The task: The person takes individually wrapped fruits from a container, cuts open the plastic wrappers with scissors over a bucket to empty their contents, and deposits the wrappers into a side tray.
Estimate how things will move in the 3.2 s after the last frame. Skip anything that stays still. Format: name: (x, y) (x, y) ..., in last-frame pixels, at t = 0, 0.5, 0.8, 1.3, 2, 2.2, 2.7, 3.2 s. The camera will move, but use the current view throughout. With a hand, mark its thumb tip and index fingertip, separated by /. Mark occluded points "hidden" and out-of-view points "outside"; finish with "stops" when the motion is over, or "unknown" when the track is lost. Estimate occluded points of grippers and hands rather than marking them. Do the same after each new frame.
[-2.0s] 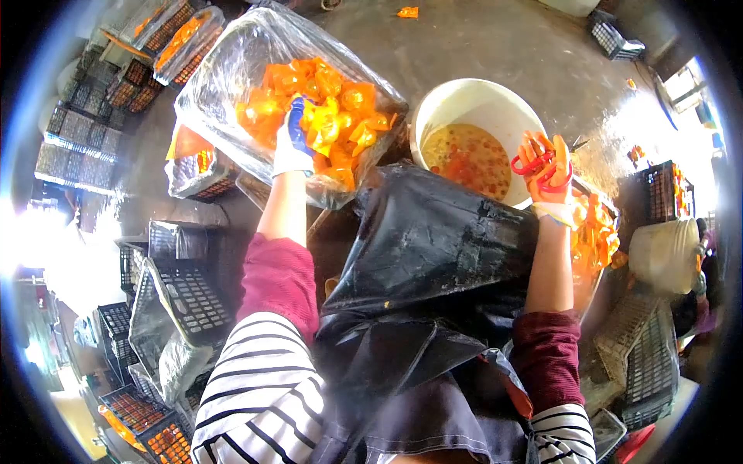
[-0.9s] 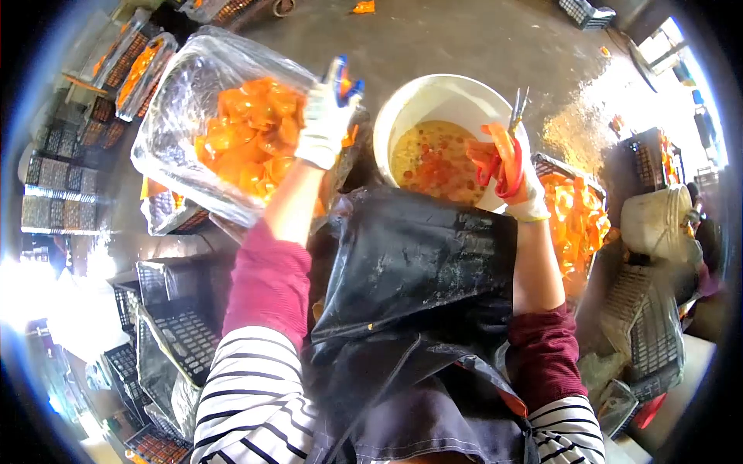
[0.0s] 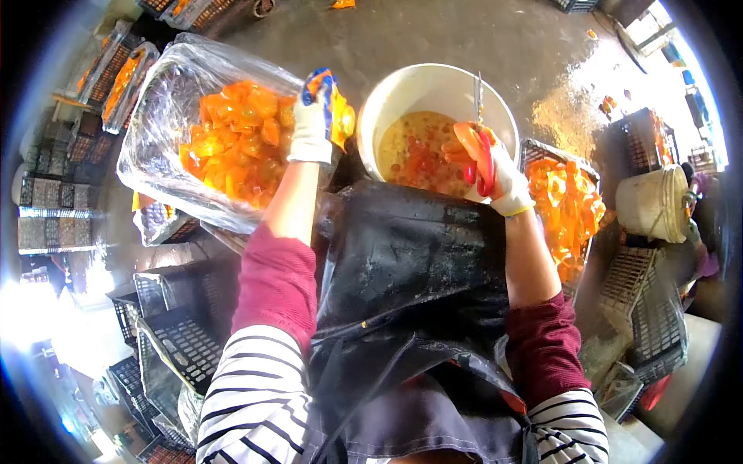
red-handled scissors: (482, 137) (499, 122) (509, 119) (519, 115) (549, 123) (563, 137) (566, 263) (565, 278)
orange plastic fruit packets: (337, 114) (465, 108) (466, 109) (485, 119) (496, 120) (505, 119) (572, 189) (569, 237)
left hand: (333, 83)/(330, 74) (445, 59)/(466, 62) (433, 71)/(442, 78) (481, 122)/(479, 108) (491, 134)/(488, 115) (510, 134)/(507, 108) (568, 187)/(580, 179) (569, 252)/(573, 229)
right hand: (482, 132)/(464, 127) (489, 129)/(474, 105) (501, 119)/(486, 101) (507, 113)/(500, 99) (509, 121)/(525, 97) (546, 130)/(542, 110) (564, 259)/(561, 243) (569, 270)/(551, 262)

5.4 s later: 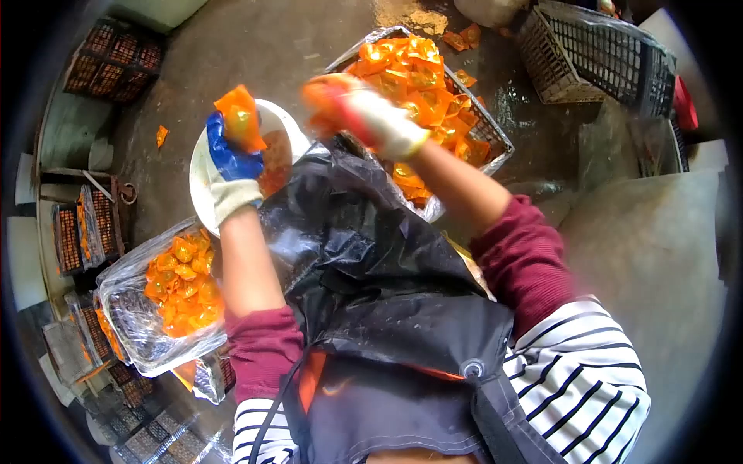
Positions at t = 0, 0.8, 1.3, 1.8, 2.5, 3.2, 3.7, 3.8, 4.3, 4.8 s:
red-handled scissors: (345, 110) (219, 154) (233, 179) (233, 179) (224, 165) (229, 168) (224, 161) (224, 161) (231, 165) (238, 156)
orange plastic fruit packets: (240, 118) (158, 206) (164, 200) (192, 171) (197, 150) (209, 153) (192, 152) (194, 151) (212, 141) (200, 145)
left hand: (230, 127)/(228, 106) (171, 205)/(153, 206) (148, 207)/(158, 192) (165, 174)/(180, 167) (192, 173)/(193, 161) (187, 176)/(196, 175) (171, 164)/(182, 152) (173, 163)/(184, 151) (188, 161)/(198, 159) (191, 159)/(190, 154)
right hand: (320, 101)/(314, 94) (210, 159)/(211, 163) (224, 188)/(221, 183) (220, 191)/(225, 184) (221, 176)/(222, 169) (224, 177)/(225, 169) (220, 168)/(221, 171) (221, 170)/(222, 172) (219, 176)/(225, 177) (232, 162)/(233, 159)

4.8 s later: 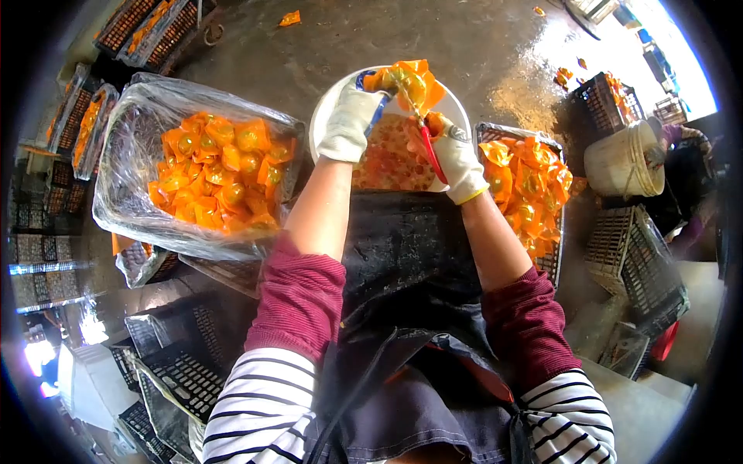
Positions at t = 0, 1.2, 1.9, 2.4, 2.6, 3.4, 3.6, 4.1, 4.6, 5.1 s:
red-handled scissors: (423, 130) (509, 265) (524, 277) (551, 301) (562, 276) hidden hidden hidden hidden hidden
orange plastic fruit packets: hidden hidden hidden hidden hidden hidden hidden (268, 156) (213, 187) (247, 140)
left hand: (393, 88)/(387, 80) (386, 113)/(386, 105) (391, 113)/(393, 108) (375, 121)/(376, 117) (379, 117)/(383, 116) (181, 191)/(184, 182) (221, 183)/(223, 176) (273, 163)/(263, 160) (198, 193)/(214, 169) (224, 136)/(244, 118)
right hand: (415, 129)/(412, 125) (501, 269)/(508, 270) (517, 266)/(513, 271) (550, 301)/(555, 301) (562, 279)/(565, 279) (536, 268)/(537, 270) (551, 264)/(552, 271) (575, 242)/(567, 249) (533, 209)/(529, 203) (504, 174)/(500, 162)

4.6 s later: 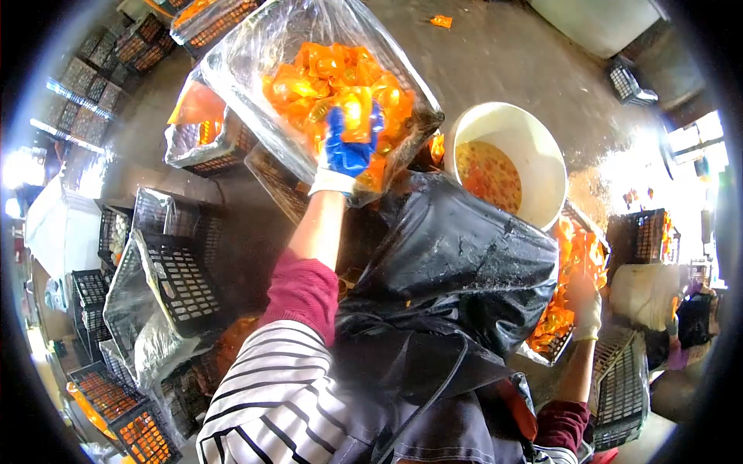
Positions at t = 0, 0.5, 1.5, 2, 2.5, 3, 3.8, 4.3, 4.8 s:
red-handled scissors: hidden hidden (527, 174) (539, 176) (537, 174) (532, 174) (555, 173) stops
orange plastic fruit packets: (355, 115) (419, 98) (496, 98) (522, 122) (525, 121) (522, 130) (545, 135) (551, 144) (558, 142)
left hand: (341, 110)/(364, 101) (405, 81)/(424, 80) (496, 76)/(499, 86) (533, 101)/(527, 109) (531, 133)/(530, 121) (515, 133)/(515, 121) (532, 121)/(537, 119) (541, 131)/(533, 130) (553, 127)/(552, 125)
right hand: (580, 283)/(578, 278) (577, 245)/(577, 235) (518, 173)/(515, 161) (532, 173)/(525, 173) (532, 169)/(524, 168) (525, 170)/(521, 166) (547, 170)/(538, 169) stops

